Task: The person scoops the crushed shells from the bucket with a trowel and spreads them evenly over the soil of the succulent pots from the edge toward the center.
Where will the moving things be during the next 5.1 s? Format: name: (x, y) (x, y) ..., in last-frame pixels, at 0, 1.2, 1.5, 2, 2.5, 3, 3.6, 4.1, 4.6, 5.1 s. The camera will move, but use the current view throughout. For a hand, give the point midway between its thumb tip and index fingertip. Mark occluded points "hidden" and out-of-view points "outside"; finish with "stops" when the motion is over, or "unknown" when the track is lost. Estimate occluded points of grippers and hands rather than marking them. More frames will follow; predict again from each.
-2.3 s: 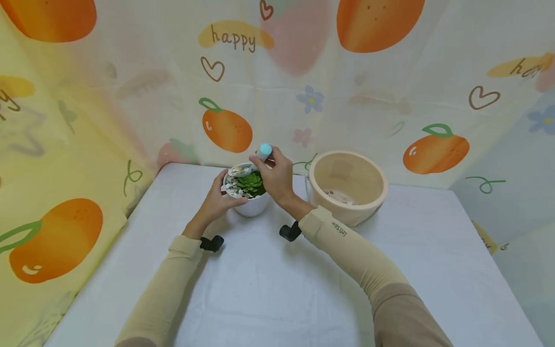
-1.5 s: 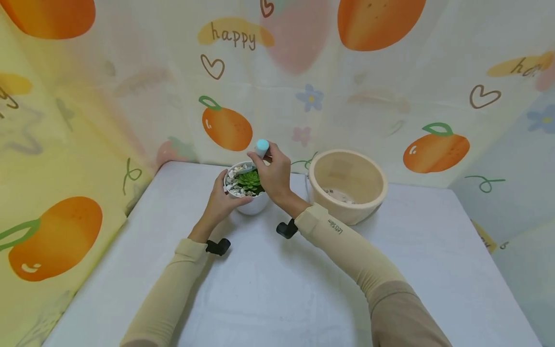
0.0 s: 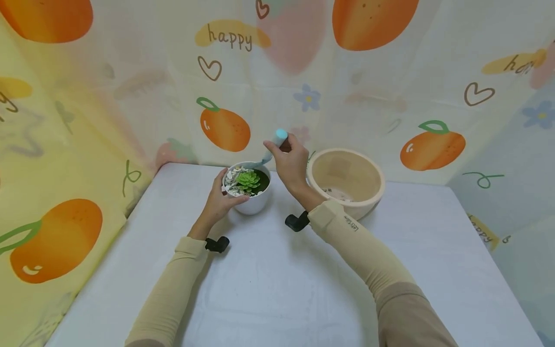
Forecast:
light blue trowel: (271, 153) (281, 149) (285, 147) (296, 147) (309, 144) (329, 142) (352, 141) (362, 148) (351, 165) (343, 173)
left hand: (232, 181) (232, 181) (233, 180) (230, 176) (238, 170) (256, 164) (280, 166) (293, 171) (302, 177) (308, 179)
right hand: (264, 142) (287, 133) (292, 131) (306, 129) (319, 128) (341, 126) (364, 124) (366, 128) (351, 146) (341, 158)

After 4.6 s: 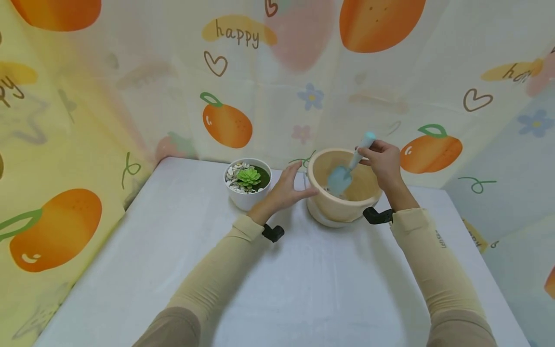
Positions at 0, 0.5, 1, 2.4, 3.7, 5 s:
light blue trowel: (352, 165) (344, 173) (339, 175) (343, 172) (339, 171) (343, 169)
right hand: (353, 146) (342, 158) (334, 163) (333, 163) (330, 164) (337, 159)

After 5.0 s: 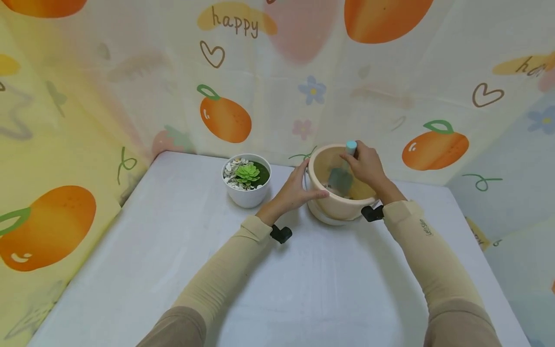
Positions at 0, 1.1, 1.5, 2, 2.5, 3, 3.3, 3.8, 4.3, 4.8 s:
light blue trowel: (345, 166) (337, 174) (339, 175) (341, 174) (340, 174) (343, 172) (348, 168) (353, 167) (358, 164) (365, 163)
scoop of crushed shells: hidden hidden hidden hidden hidden hidden (329, 186) (329, 182) (331, 177) (338, 172)
right hand: (339, 156) (329, 162) (334, 161) (336, 160) (333, 164) (339, 158) (347, 153) (357, 149) (368, 146) (379, 145)

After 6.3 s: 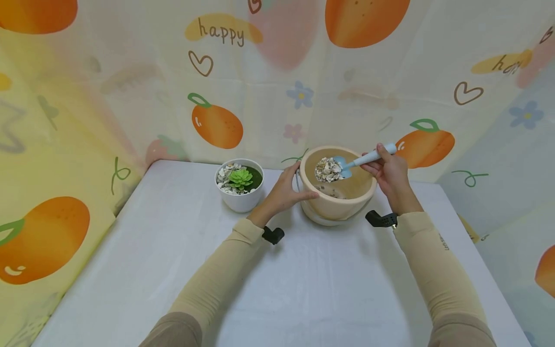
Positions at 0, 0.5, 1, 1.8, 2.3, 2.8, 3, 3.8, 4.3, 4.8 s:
light blue trowel: (356, 162) (359, 161) (359, 160) (353, 157) (346, 153) (333, 151) (326, 149) (302, 148) (287, 149) (276, 154)
scoop of crushed shells: (328, 170) (329, 168) (329, 166) (322, 162) (316, 158) (301, 156) (296, 154) (272, 151) (257, 153) (248, 157)
left hand: (305, 176) (303, 177) (302, 176) (293, 175) (283, 173) (270, 168) (264, 167) (243, 162) (232, 163) (225, 168)
right hand: (371, 146) (374, 145) (375, 144) (371, 141) (364, 138) (350, 136) (343, 134) (320, 133) (305, 135) (293, 139)

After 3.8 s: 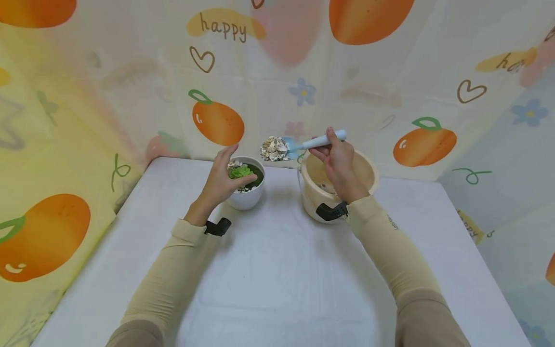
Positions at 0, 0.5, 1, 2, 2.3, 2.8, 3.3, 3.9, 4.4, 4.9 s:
light blue trowel: (304, 146) (288, 147) (278, 152) (270, 159) stops
scoop of crushed shells: (274, 148) (259, 151) (249, 154) (242, 165) stops
left hand: (244, 160) (233, 161) (226, 166) (228, 174) stops
right hand: (322, 131) (307, 133) (294, 137) (284, 143) (283, 145) (280, 147) stops

